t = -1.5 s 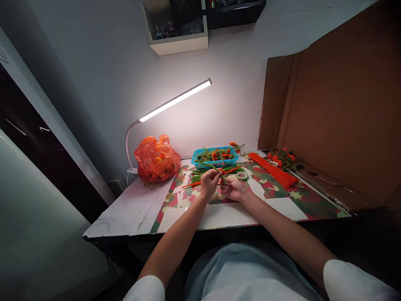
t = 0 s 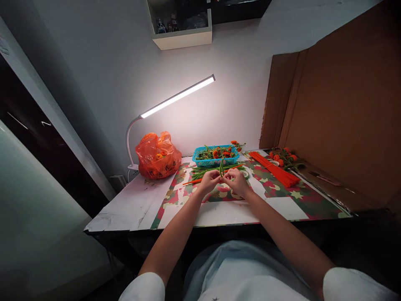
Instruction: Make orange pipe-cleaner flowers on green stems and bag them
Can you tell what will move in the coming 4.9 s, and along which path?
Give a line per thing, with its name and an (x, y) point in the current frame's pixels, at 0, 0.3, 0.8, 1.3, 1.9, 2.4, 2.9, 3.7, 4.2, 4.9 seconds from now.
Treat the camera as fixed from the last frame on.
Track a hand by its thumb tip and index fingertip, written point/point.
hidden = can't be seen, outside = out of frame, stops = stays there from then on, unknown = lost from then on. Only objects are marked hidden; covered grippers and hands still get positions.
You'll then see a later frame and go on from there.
right hand: (220, 177)/(225, 182) (221, 175)/(223, 179) (222, 177)/(226, 181) (223, 175)/(224, 178) (226, 172)/(224, 175) (223, 171)/(222, 171) unknown

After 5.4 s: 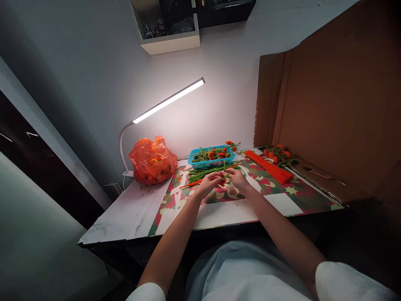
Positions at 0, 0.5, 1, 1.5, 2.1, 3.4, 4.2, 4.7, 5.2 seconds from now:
orange pipe-cleaner flower with green stem: (224, 172) (218, 178) (218, 173) (222, 175) (222, 175) (223, 177) (224, 174) stops
left hand: (224, 178)/(224, 177) (220, 175)/(221, 175) (217, 171)/(217, 172) (222, 175)/(221, 175) (222, 177)/(219, 176) (224, 177)/(222, 177) stops
right hand: (221, 170)/(219, 169) (218, 179)/(218, 182) (220, 177)/(219, 177) (221, 173)/(223, 176) (221, 175)/(225, 182) (223, 176)/(222, 176) (224, 172)/(226, 176) stops

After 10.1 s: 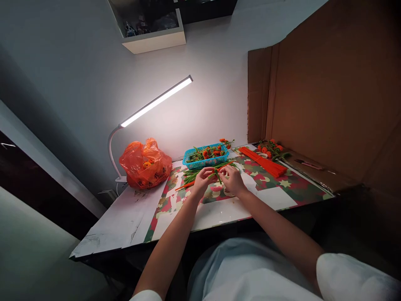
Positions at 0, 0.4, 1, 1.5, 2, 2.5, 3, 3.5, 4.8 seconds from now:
right hand: (220, 173)/(220, 175) (220, 175)/(220, 178) (217, 178)/(218, 183) (218, 172)/(217, 172) (217, 176)/(216, 178) (221, 174)/(223, 178) stops

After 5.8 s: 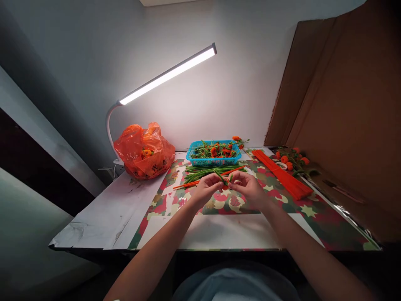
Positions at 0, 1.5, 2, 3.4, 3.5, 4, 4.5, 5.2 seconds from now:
orange pipe-cleaner flower with green stem: (224, 181) (224, 148) (216, 143) (222, 149) (221, 150) stops
left hand: (225, 183)/(223, 183) (225, 150)/(223, 151) (216, 144)/(216, 140) (224, 148)/(220, 148) (224, 147)/(219, 149) (223, 150)/(220, 149) (221, 152)/(218, 152) (221, 153)/(219, 151)
right hand: (228, 184)/(231, 183) (230, 150)/(227, 149) (222, 145)/(219, 144) (220, 145)/(222, 147) (221, 144)/(222, 146) (220, 146)/(222, 147) (222, 150)/(226, 156) (220, 149)/(226, 156)

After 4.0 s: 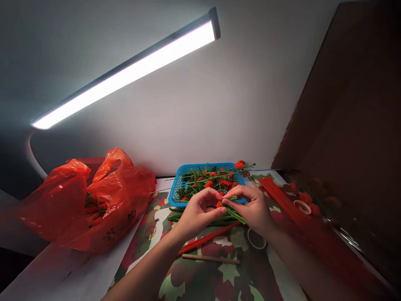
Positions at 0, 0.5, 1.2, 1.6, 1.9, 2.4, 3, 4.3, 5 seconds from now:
left hand: (228, 209)/(222, 202) (225, 206)/(218, 203) (224, 207)/(220, 199) (223, 206)/(221, 199) (225, 210)/(220, 205) (227, 212)/(219, 206) (227, 213)/(217, 208) (223, 205)/(215, 200) (221, 198)/(215, 203)
right hand: (223, 199)/(225, 199) (225, 201)/(232, 211) (222, 199)/(232, 212) (227, 196)/(224, 192) (224, 204)/(218, 204) (223, 201)/(219, 203) (224, 200)/(219, 204) (226, 194)/(225, 191) (223, 203)/(225, 212)

